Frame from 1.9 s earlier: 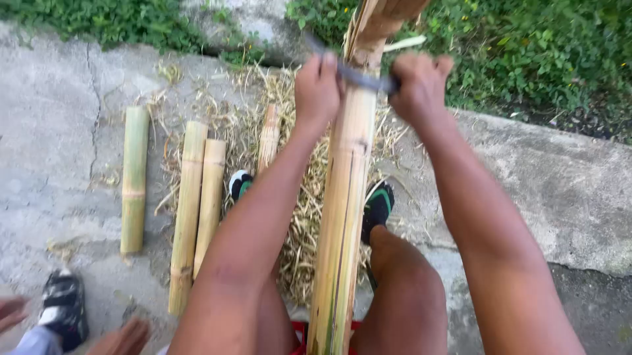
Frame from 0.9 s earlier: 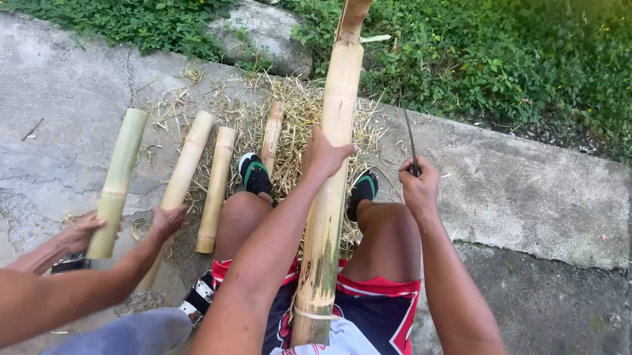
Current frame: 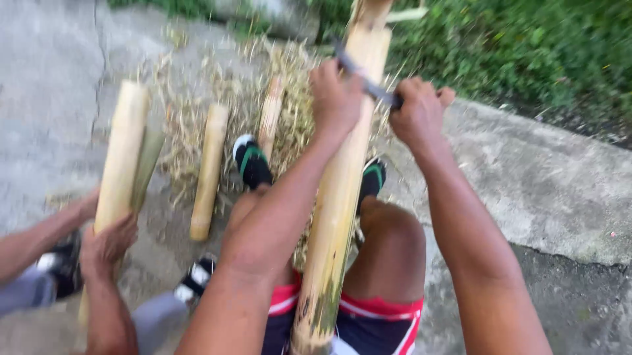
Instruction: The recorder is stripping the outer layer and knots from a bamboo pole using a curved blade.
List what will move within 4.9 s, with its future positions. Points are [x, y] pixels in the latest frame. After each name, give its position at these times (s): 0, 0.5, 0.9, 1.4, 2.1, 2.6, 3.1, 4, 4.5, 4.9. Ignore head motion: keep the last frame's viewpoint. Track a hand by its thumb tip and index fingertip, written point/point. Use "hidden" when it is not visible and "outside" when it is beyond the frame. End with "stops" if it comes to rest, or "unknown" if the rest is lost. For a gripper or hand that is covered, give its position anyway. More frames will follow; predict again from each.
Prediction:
curved knife: [373, 89] [376, 90] [374, 55] [373, 60] [380, 30] [376, 37] [372, 36] [368, 44] [377, 31] [378, 29]
left hand: [361, 76]/[341, 64] [357, 60]/[352, 75] [345, 21]/[349, 41] [346, 29]/[349, 52] outside/[349, 12] [350, 6]/[354, 28] [343, 5]/[351, 24] [339, 11]/[346, 27] [346, 0]/[352, 20] outside/[350, 17]
right hand: [397, 106]/[396, 104] [407, 98]/[406, 96] [403, 59]/[400, 58] [404, 68]/[400, 74] [412, 37]/[406, 32] [412, 46]/[408, 46] [404, 43]/[404, 42] [399, 41]/[400, 46] [409, 37]/[407, 35] [410, 38]/[406, 33]

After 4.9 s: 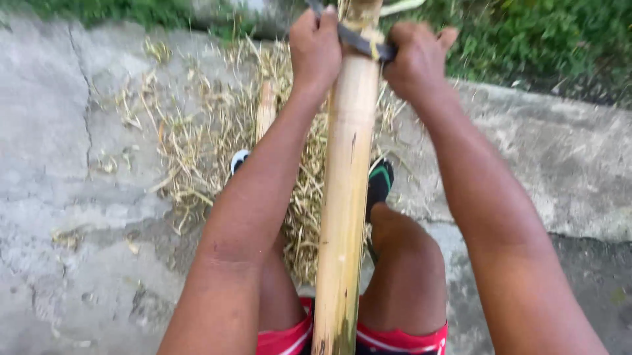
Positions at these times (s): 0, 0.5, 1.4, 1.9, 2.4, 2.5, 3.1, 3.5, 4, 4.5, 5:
curved knife: [362, 44] [364, 43] [364, 47] [361, 38] [360, 64] [361, 62] [390, 98] [445, 142] [372, 131] [386, 128] [364, 92]
long bamboo pole: [344, 197] [344, 197] [344, 197] [344, 197] [344, 197] [344, 197] [346, 204] [342, 207] [342, 211] [344, 214] [343, 198]
left hand: [330, 8]/[330, 36] [330, 5]/[338, 28] [327, 15]/[337, 40] [322, 27]/[336, 38] [320, 52]/[332, 63] [322, 48]/[332, 58] [361, 157]/[355, 136] [369, 148]/[337, 123] [368, 170]/[337, 142] [373, 168]/[332, 137] [331, 56]/[330, 73]
right hand: [398, 48]/[394, 44] [390, 51]/[389, 46] [399, 46]/[399, 46] [400, 39]/[401, 38] [407, 61]/[405, 60] [404, 57]/[406, 55] [415, 133]/[413, 120] [444, 172]/[453, 172] [397, 155]/[396, 145] [408, 160]/[410, 149] [398, 106]/[394, 96]

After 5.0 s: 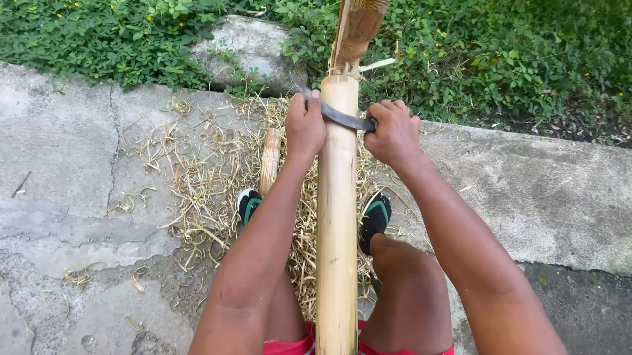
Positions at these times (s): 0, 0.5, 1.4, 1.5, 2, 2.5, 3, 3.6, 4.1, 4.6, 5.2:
curved knife: [346, 119] [345, 72] [340, 83] [339, 97] [339, 99] [369, 131] [395, 166] [340, 107] [339, 98] [342, 90] [344, 65]
long bamboo pole: [337, 227] [337, 227] [337, 227] [337, 227] [337, 227] [338, 231] [338, 230] [333, 210] stops
left hand: [315, 91]/[316, 107] [310, 47]/[321, 65] [306, 62]/[317, 71] [305, 75]/[318, 83] [305, 75]/[318, 80] [339, 160]/[323, 151] [355, 150]/[327, 139] [300, 76]/[310, 94] [301, 67]/[309, 83] [309, 60]/[308, 80] [309, 30]/[314, 51]
right hand: [376, 129]/[372, 121] [376, 81]/[371, 81] [375, 83]/[370, 85] [375, 99]/[370, 97] [371, 92]/[367, 89] [392, 155]/[390, 156] [401, 186]/[403, 186] [368, 112]/[364, 112] [369, 104]/[365, 102] [373, 93]/[370, 88] [369, 74]/[366, 72]

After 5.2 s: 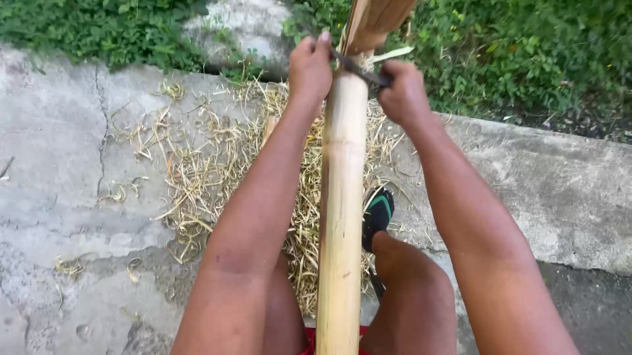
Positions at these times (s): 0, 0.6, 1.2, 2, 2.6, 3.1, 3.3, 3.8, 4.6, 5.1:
curved knife: [359, 71] [400, 143] [355, 107] [357, 76] [353, 105] [359, 109] [362, 68] [360, 74] [363, 74] [364, 64]
long bamboo pole: [341, 222] [337, 231] [346, 208] stops
left hand: [325, 32]/[328, 55] [364, 157]/[313, 122] [322, 79]/[323, 99] [324, 45]/[322, 67] [320, 79]/[326, 94] [325, 88]/[332, 102] [326, 45]/[333, 63] [325, 42]/[330, 61] [327, 67]/[335, 76] [324, 53]/[332, 62]
right hand: [385, 81]/[383, 78] [398, 157]/[401, 159] [382, 120]/[378, 119] [376, 85]/[376, 83] [384, 113]/[379, 107] [395, 113]/[393, 111] [398, 78]/[391, 73] [388, 85]/[383, 81] [399, 77]/[398, 75] [395, 68]/[395, 65]

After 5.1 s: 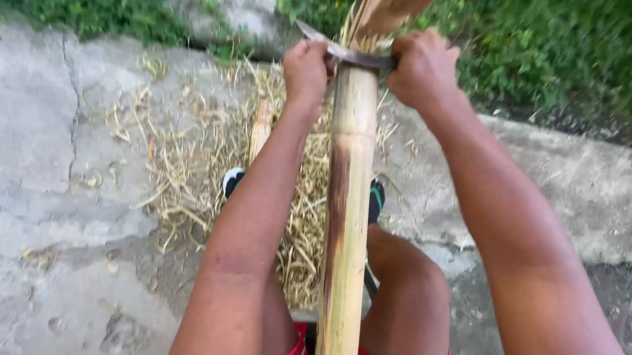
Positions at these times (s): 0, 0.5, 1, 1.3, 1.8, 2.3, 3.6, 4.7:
curved knife: [365, 59] [363, 62] [363, 72] [365, 63] [367, 68] [373, 74] [371, 61] [377, 79]
left hand: [324, 43]/[332, 54] [323, 41]/[330, 51] [320, 62]/[330, 77] [324, 60]/[336, 67] [326, 51]/[334, 61] [333, 66]/[342, 76] [332, 58]/[340, 66] [340, 64]/[349, 77]
right hand: [397, 67]/[397, 64] [399, 71]/[398, 62] [398, 78]/[399, 72] [399, 68]/[397, 57] [406, 73]/[405, 66] [415, 74]/[419, 78] [399, 64]/[407, 48] [416, 80]/[422, 58]

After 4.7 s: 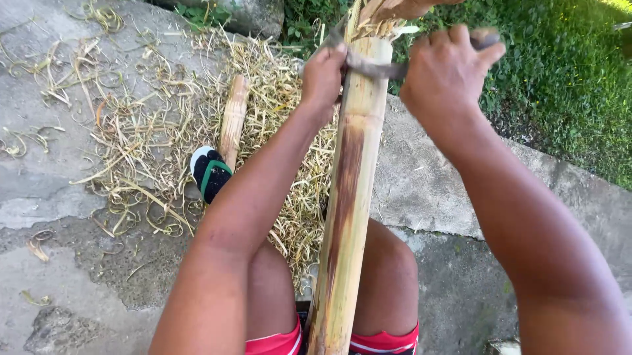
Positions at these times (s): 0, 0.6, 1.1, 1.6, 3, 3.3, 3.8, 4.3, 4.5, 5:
curved knife: [381, 70] [379, 47] [381, 38] [388, 29] [389, 68] [380, 149] [352, 197] [346, 206] [335, 278] [426, 238]
left hand: [342, 47]/[350, 63] [342, 19]/[349, 35] [342, 26]/[350, 40] [347, 2]/[351, 18] [360, 55]/[352, 57] [353, 138]/[343, 142] [329, 197]/[318, 200] [314, 206]/[318, 207] [308, 287]/[309, 280] [370, 207]/[329, 165]
right hand: [423, 78]/[430, 56] [419, 55]/[425, 39] [421, 52]/[432, 23] [425, 44]/[427, 36] [401, 88]/[407, 101] [390, 161]/[390, 169] [365, 204]/[367, 192] [364, 216]/[366, 214] [358, 272]/[356, 260] [416, 258]/[404, 257]

